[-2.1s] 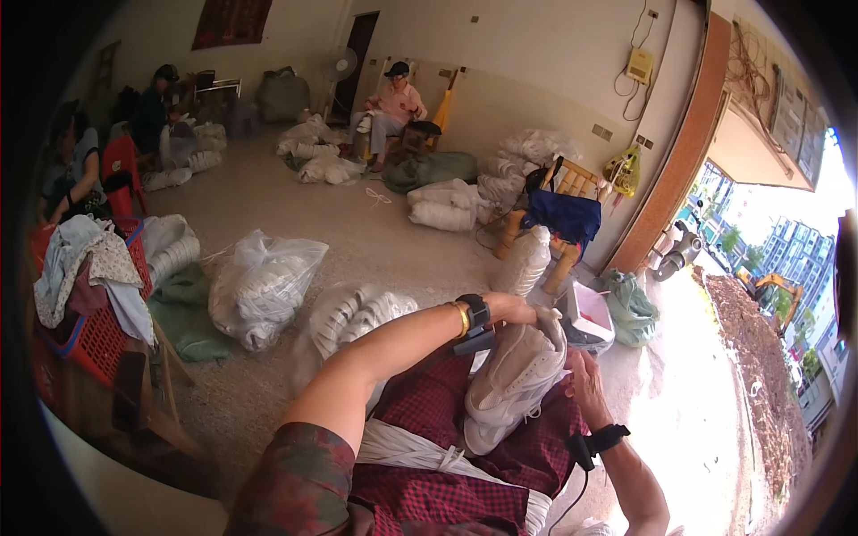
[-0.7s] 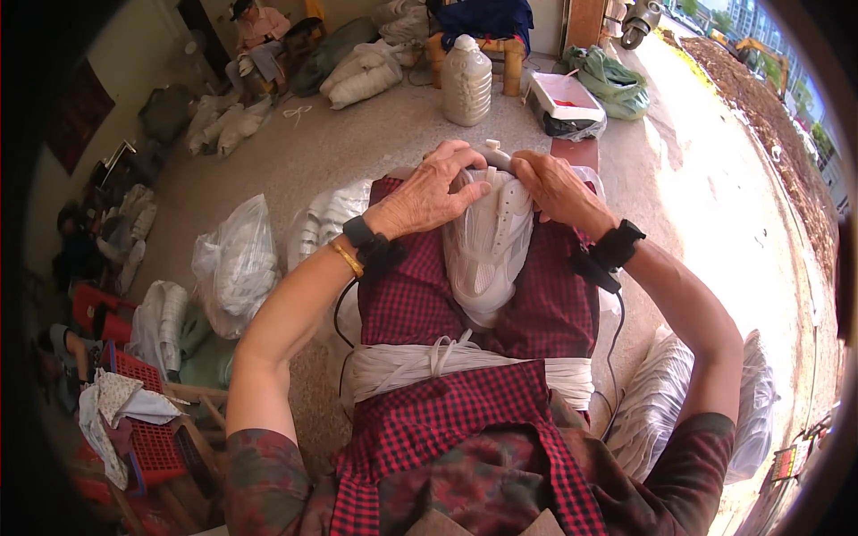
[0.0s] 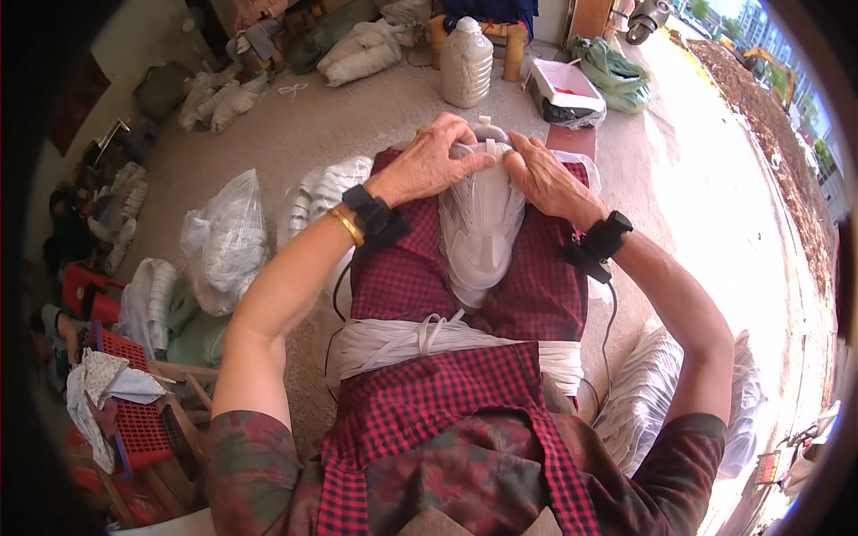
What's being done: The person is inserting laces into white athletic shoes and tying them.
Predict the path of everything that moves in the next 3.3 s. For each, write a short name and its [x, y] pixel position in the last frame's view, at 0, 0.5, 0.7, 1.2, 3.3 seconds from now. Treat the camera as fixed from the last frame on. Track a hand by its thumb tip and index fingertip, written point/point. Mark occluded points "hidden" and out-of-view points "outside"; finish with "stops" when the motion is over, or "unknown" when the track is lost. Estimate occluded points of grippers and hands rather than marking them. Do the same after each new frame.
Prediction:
left hand: [488, 161]/[468, 146] [423, 305]/[425, 300] [418, 321]/[423, 312] [406, 360]/[412, 324] unknown
right hand: [508, 164]/[516, 163] [511, 332]/[508, 321] [510, 322]/[507, 320] [501, 385]/[501, 351] [546, 312]/[535, 298]

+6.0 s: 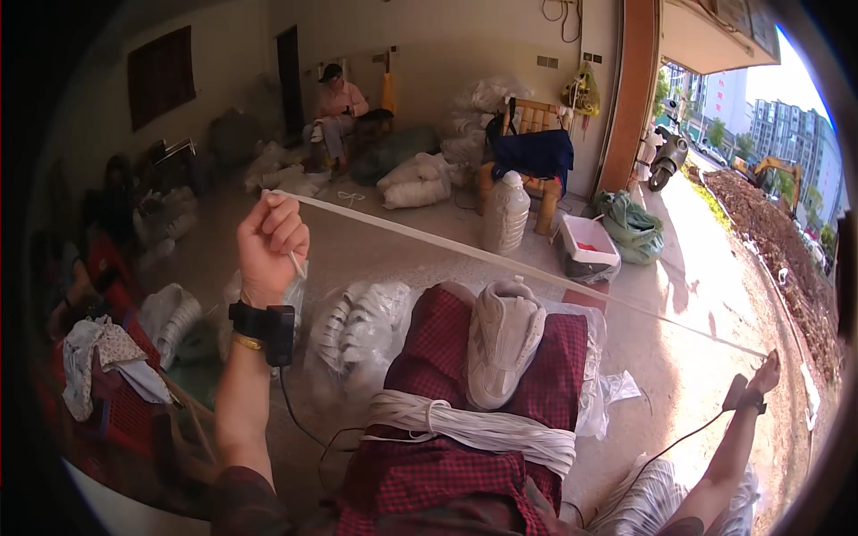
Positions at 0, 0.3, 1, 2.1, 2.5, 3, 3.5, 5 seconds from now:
single white shoelace: [520, 267] [430, 377] [571, 381] [527, 388] [518, 351] hidden hidden hidden
left hand: [271, 194]/[273, 208] [498, 306]/[499, 330] [538, 372]/[527, 390] [520, 392]/[511, 391] [484, 331]/[479, 323] [487, 335]/[479, 327] [489, 348]/[483, 343] [498, 347]/[491, 344]
right hand: [778, 346]/[779, 342] [676, 335]/[669, 333] [608, 386]/[614, 399] [525, 393]/[526, 396] [523, 355]/[525, 354] [522, 365]/[526, 364] [519, 364]/[520, 361] [518, 362]/[527, 360]

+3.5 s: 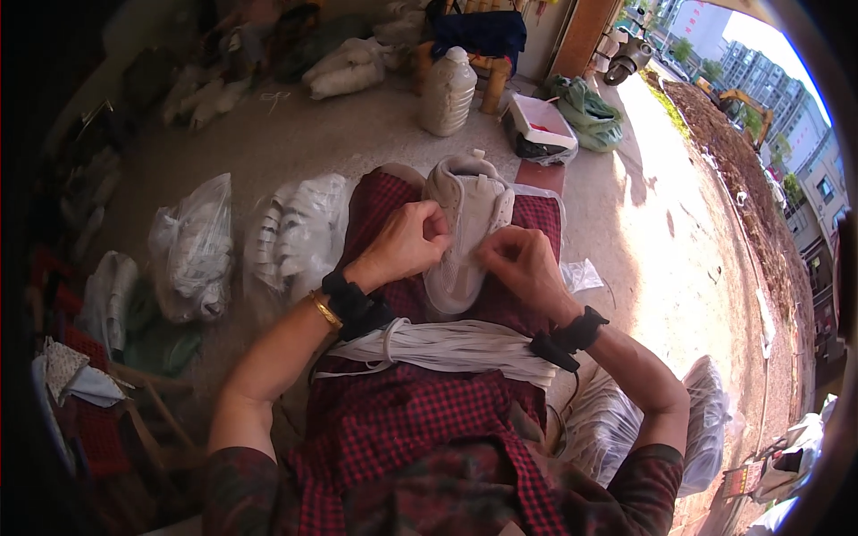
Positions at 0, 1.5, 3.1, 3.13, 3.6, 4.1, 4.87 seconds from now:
white athletic shoe: [465, 232] [465, 232] [443, 229] [449, 231] [464, 236] stops
single white shoelace: hidden hidden [232, 227] [233, 227] [441, 254] [453, 253] [520, 349]
right hand: [485, 258]/[486, 253] [483, 255]/[494, 252] [478, 257]/[477, 230] [474, 255]/[474, 227] [529, 261]/[542, 272] [496, 273]/[502, 261] [774, 353]/[776, 342]

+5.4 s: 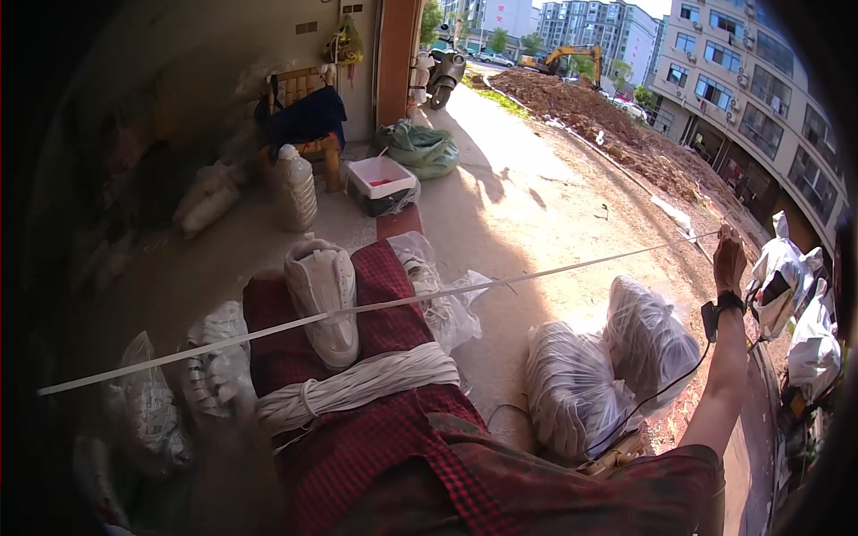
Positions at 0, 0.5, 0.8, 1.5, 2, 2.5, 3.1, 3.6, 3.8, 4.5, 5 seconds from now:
single white shoelace: [335, 314] [333, 311] [327, 315] [329, 316] [332, 317] [336, 315] [325, 347] [320, 332] [323, 327] [321, 352] [317, 325]
right hand: [721, 235]/[721, 236] [550, 217]/[549, 213] [364, 287]/[364, 285] [349, 310]/[358, 298] [355, 309]/[365, 298] [357, 309]/[365, 298] [355, 307]/[340, 294] [361, 306]/[352, 300] [361, 324]/[353, 312] [354, 312]/[355, 313] [345, 313]/[350, 307]

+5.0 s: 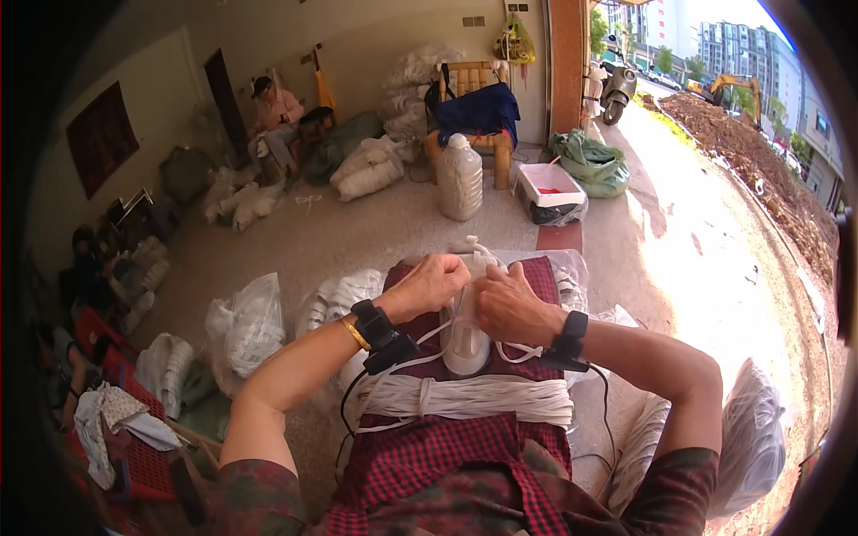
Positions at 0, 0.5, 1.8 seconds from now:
single white shoelace: [453, 322] [459, 322] [471, 315]
left hand: [468, 280]/[460, 291] [472, 274]/[471, 270] [459, 263]/[470, 263]
right hand: [485, 318]/[492, 313] [486, 309]/[494, 300] [491, 257]/[482, 271]

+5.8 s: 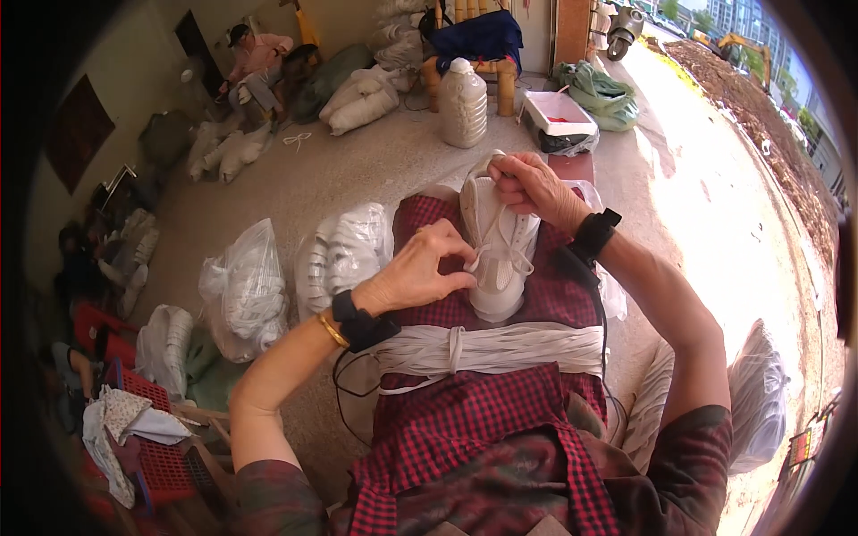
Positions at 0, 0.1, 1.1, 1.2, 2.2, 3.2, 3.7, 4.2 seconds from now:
single white shoelace: [497, 248] [501, 247] [487, 175] [486, 179] [505, 174] [508, 237] [499, 239] [496, 242]
left hand: [468, 273]/[467, 255] [473, 278]/[472, 263] [494, 305]/[512, 282] [494, 302]/[512, 281] [499, 268]/[471, 246] [504, 245]/[500, 238] [349, 187]/[367, 193] [284, 202]/[278, 214]
right hand: [501, 164]/[503, 185] [500, 167]/[504, 185] [460, 90]/[463, 101] [457, 82]/[462, 94] [500, 61]/[503, 77] [526, 118]/[507, 173] [735, 139]/[734, 149] [643, 248]/[654, 260]

